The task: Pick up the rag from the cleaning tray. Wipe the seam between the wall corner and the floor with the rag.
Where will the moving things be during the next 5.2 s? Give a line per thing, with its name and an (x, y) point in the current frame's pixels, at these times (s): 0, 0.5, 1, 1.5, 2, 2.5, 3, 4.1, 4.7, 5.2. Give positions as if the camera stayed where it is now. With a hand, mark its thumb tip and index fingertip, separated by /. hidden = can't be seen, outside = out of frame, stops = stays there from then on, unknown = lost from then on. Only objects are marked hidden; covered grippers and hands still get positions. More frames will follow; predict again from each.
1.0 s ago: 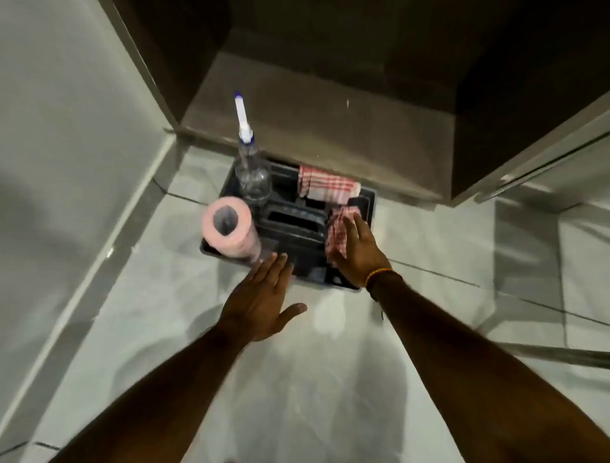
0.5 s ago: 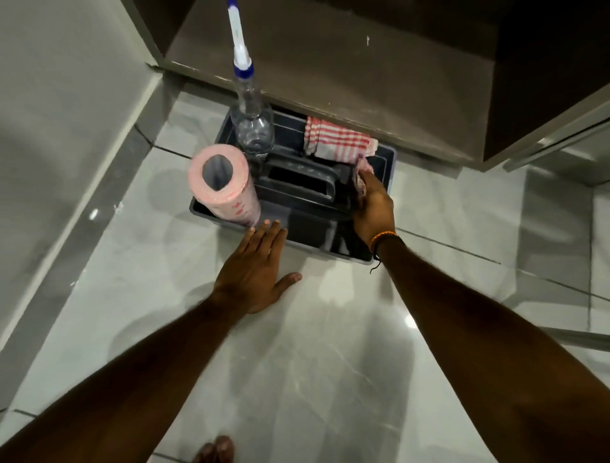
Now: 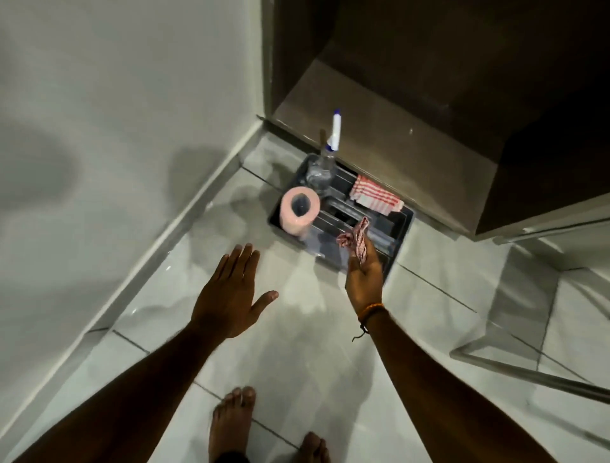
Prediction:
small red-and-white checkered rag: (356, 239) (216, 256) (235, 210) (187, 249) (200, 223) (238, 182) (177, 253) (196, 229) (235, 181) (147, 287)
left hand: (274, 291)/(251, 256) (172, 338)/(149, 315) (174, 351)/(149, 334) stops
right hand: (350, 258)/(358, 238) (222, 271)/(217, 247) (222, 225)/(232, 206) (196, 273)/(182, 260) (186, 252)/(192, 226) (217, 198)/(231, 184) (171, 281)/(169, 259) (173, 269)/(188, 235) (210, 194)/(233, 181) (149, 320)/(142, 294)

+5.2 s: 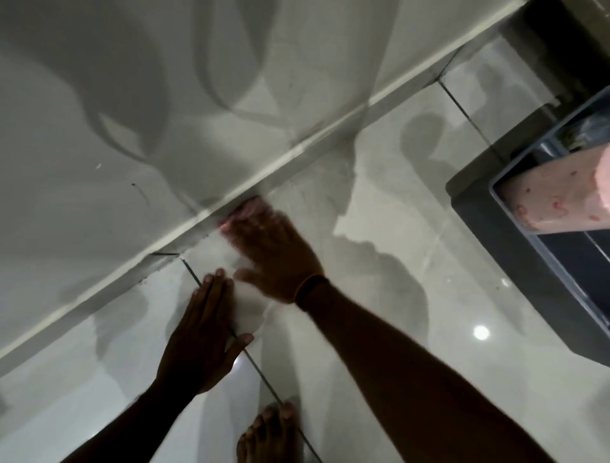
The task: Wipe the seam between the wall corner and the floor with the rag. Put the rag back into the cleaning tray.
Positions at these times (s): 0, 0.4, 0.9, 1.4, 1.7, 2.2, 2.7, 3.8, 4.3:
small red-and-white checkered rag: (247, 219) (224, 237) (247, 223) (431, 94) (319, 170) (322, 170) (313, 177) (367, 142) (565, 275)
left hand: (250, 329)/(227, 282) (252, 327)/(229, 282) (254, 327)/(227, 282) (256, 323)/(227, 283) (255, 326)/(226, 285) (253, 329)/(228, 281) (251, 332)/(227, 281) (249, 331)/(228, 282) (428, 365)/(387, 262)
right hand: (237, 270)/(236, 225) (213, 292)/(212, 248) (244, 281)/(235, 233) (377, 120)/(408, 108) (310, 231)/(304, 180) (273, 217)/(307, 172) (274, 220)/(298, 182) (365, 166)/(362, 140) (556, 348)/(543, 272)

